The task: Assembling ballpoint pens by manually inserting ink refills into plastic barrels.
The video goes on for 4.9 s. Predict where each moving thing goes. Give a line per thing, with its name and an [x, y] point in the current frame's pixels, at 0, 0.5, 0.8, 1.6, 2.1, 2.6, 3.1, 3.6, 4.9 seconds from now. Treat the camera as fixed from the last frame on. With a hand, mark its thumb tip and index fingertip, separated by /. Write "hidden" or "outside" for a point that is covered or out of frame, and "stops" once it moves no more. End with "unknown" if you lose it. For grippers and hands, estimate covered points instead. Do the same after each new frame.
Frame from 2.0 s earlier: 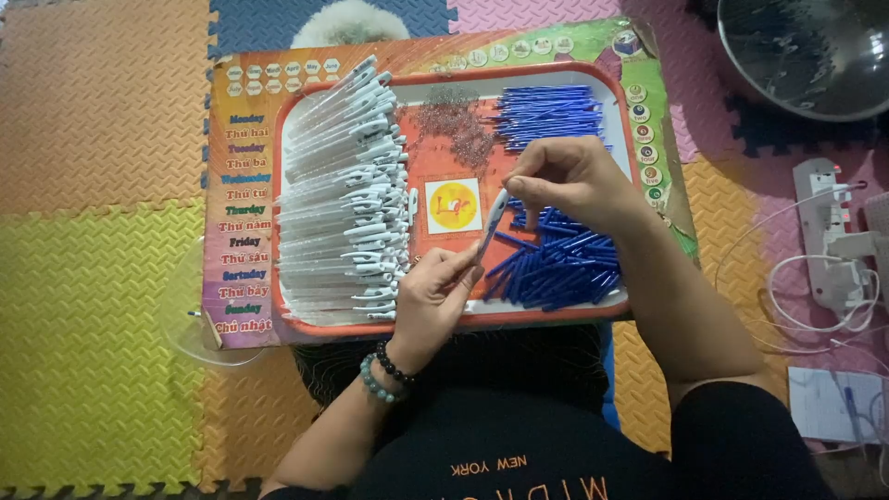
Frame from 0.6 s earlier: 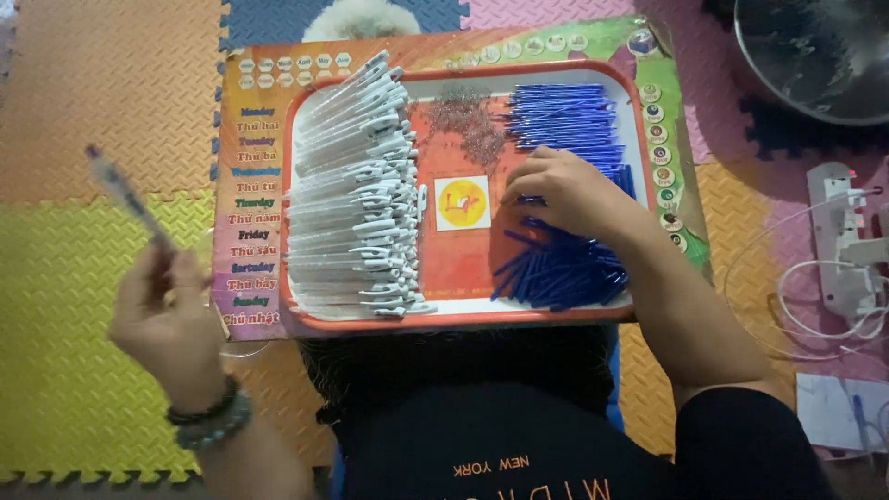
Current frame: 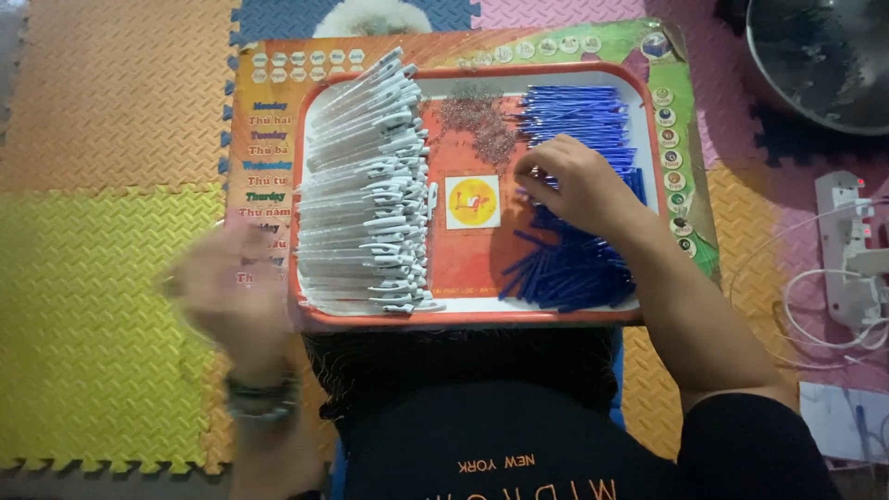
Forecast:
clear pen barrel with white clip: [431, 224] [428, 217] [454, 218] [507, 234] [505, 233] [502, 226] [504, 225] [507, 225] [492, 225]
thin blue ink refill: hidden hidden hidden hidden hidden hidden [551, 161] [537, 191] hidden
left hand: [254, 235]/[236, 218] [441, 239]/[443, 236] [445, 243]/[451, 227] [511, 260]/[508, 238] [509, 259]/[506, 235] [505, 254]/[499, 229] [505, 260]/[501, 231] [505, 261]/[502, 231] [489, 250]/[487, 229]
right hand: [520, 183]/[522, 173] [526, 182]/[516, 169] [525, 182]/[515, 169] [534, 196]/[539, 180] [527, 196]/[525, 196] [568, 176]/[575, 173] [555, 147]/[552, 149] [546, 146]/[550, 168] [540, 173]/[529, 161]

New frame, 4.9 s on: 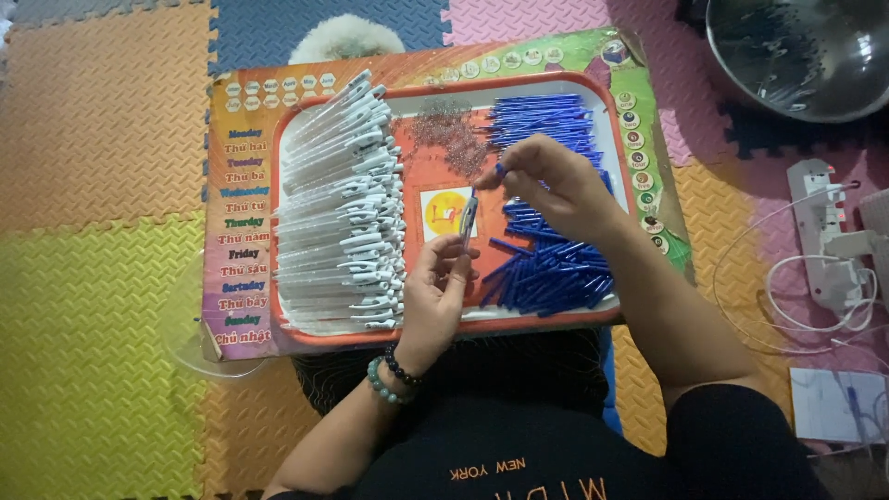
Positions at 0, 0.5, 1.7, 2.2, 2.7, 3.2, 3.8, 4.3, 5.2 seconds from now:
clear pen barrel with white clip: [465, 232] [477, 231] [439, 212] [424, 227] [439, 212] [447, 232] [453, 232] [475, 239] [477, 241]
thin blue ink refill: hidden hidden [570, 165] [570, 175] [516, 233] stops
short blue pen plunger: [500, 171] [485, 186] [581, 75] [565, 90] hidden hidden hidden hidden hidden
left hand: [465, 256]/[462, 236] [464, 262]/[475, 229] [428, 199]/[445, 189] [413, 220]/[418, 200] [446, 233]/[421, 194] [456, 249]/[443, 216] [464, 254]/[449, 220] [476, 262]/[470, 226] [479, 262]/[476, 227]
right hand: [507, 179]/[495, 168] [493, 184]/[489, 175] [581, 91]/[589, 82] [566, 102]/[572, 94] [477, 187]/[478, 184] [487, 175]/[485, 168] [488, 163]/[484, 153] [495, 181]/[495, 164] [499, 194]/[496, 191]

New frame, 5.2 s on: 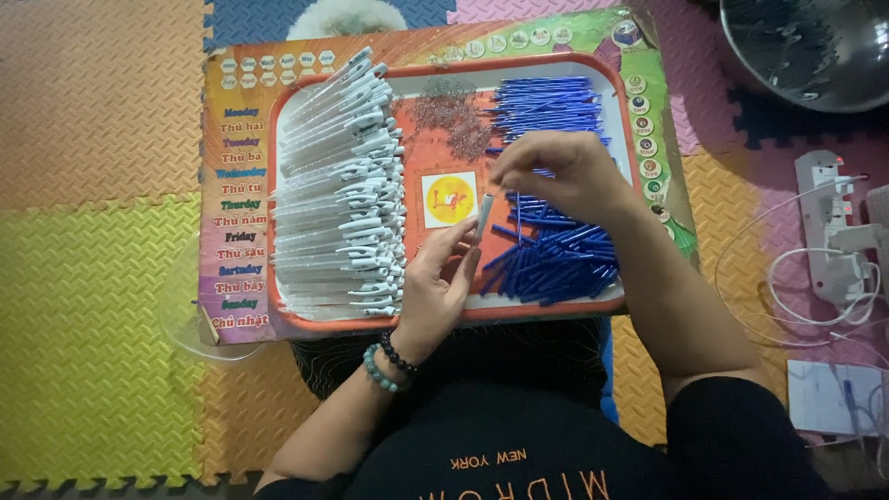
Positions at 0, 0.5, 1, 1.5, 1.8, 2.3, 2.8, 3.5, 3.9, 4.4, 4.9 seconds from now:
thin blue ink refill: [518, 219] [523, 182] [528, 138] [493, 189] hidden hidden hidden hidden hidden hidden hidden
right hand: [501, 181]/[498, 178] [508, 186]/[511, 157] [547, 113]/[565, 72] [505, 161]/[498, 152] [523, 133]/[524, 127] [527, 143]/[526, 129] [532, 125]/[535, 126] [529, 166]/[526, 160] [512, 157]/[511, 142] [514, 159]/[506, 142] [507, 168]/[498, 153]

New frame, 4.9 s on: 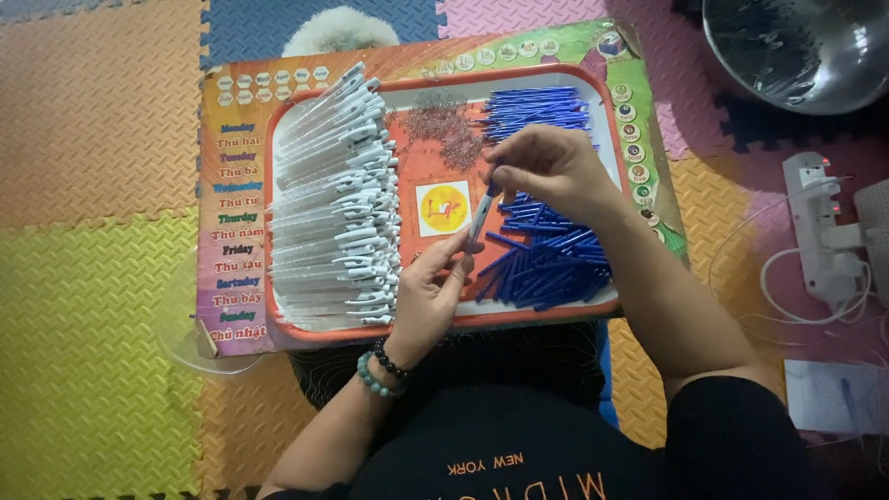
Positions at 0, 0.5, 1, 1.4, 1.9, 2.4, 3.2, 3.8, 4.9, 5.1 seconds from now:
clear pen barrel with white clip: [475, 228] [469, 225] [469, 226] [294, 280] [146, 325] hidden hidden hidden hidden hidden
short blue pen plunger: [493, 186] [479, 193] [480, 198] hidden hidden hidden hidden hidden hidden hidden
short blue pen plunger: hidden hidden hidden hidden hidden hidden hidden [485, 171] [553, 131] [543, 140]
left hand: [470, 257]/[469, 221] [466, 253]/[464, 221] [468, 257]/[466, 224] [375, 260]/[366, 224] [155, 337]/[147, 334] [240, 241]/[228, 222] [313, 220]/[317, 212] [460, 258]/[453, 218] [469, 264]/[467, 220] [468, 263]/[469, 220]
right hand: [500, 174]/[490, 160] [493, 181]/[481, 179] [490, 184]/[484, 188] [506, 146]/[510, 141] [550, 163]/[540, 160] [524, 156]/[523, 145] [513, 153]/[510, 153] [492, 187]/[497, 179] [488, 159]/[496, 147] [488, 173]/[496, 165]

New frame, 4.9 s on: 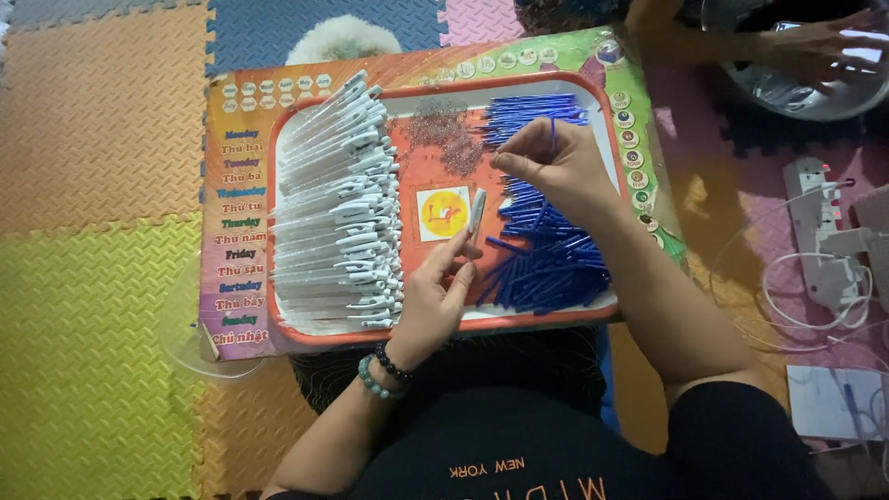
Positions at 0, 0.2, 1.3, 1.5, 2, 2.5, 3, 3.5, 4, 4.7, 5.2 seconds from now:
thin blue ink refill: hidden hidden [527, 152] [520, 153] [506, 176] hidden hidden hidden hidden hidden hidden
short blue pen plunger: hidden hidden hidden hidden hidden hidden hidden hidden [506, 157] [503, 170] [494, 188]
right hand: [490, 163]/[497, 151] [489, 177]/[497, 169] [553, 112]/[557, 83] [544, 119]/[544, 94] [522, 142]/[513, 113] [496, 180]/[497, 170] [498, 179]/[497, 169] [501, 246]/[507, 227] [495, 175]/[491, 155] [511, 161]/[503, 137] [503, 183]/[502, 178]

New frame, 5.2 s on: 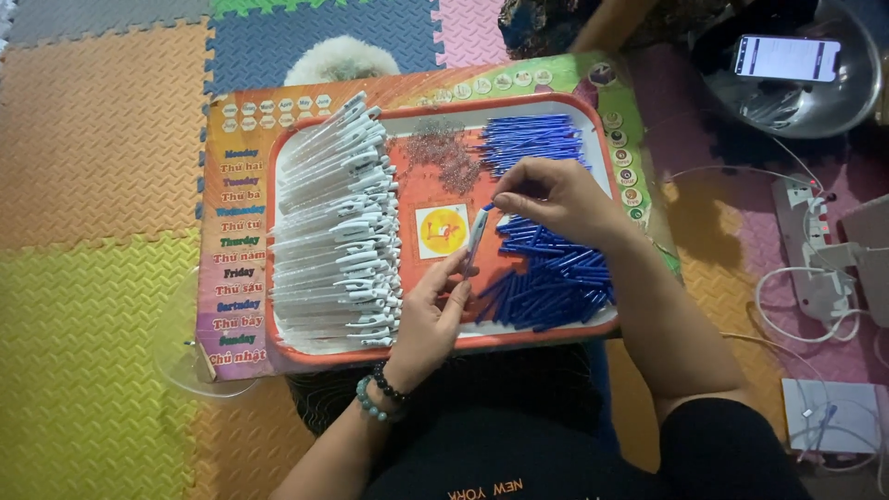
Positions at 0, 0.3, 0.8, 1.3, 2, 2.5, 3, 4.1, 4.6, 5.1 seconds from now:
clear pen barrel with white clip: hidden hidden hidden hidden hidden hidden hidden hidden [337, 301] [431, 277]
left hand: [466, 282]/[465, 244] [470, 286]/[474, 248] [468, 284]/[471, 247] [470, 283]/[473, 249] [469, 283]/[469, 248] [469, 285]/[469, 253] [471, 285]/[474, 252] [146, 335]/[94, 327] [344, 302]/[345, 290] [434, 291]/[435, 272]
right hand: [499, 200]/[498, 195] [504, 212]/[504, 196] [506, 187]/[503, 172] [507, 190]/[500, 174] [502, 200]/[493, 200] [497, 202]/[493, 213] [502, 204]/[490, 206] [480, 208]/[476, 204] [484, 206]/[487, 201] [485, 191]/[480, 180]

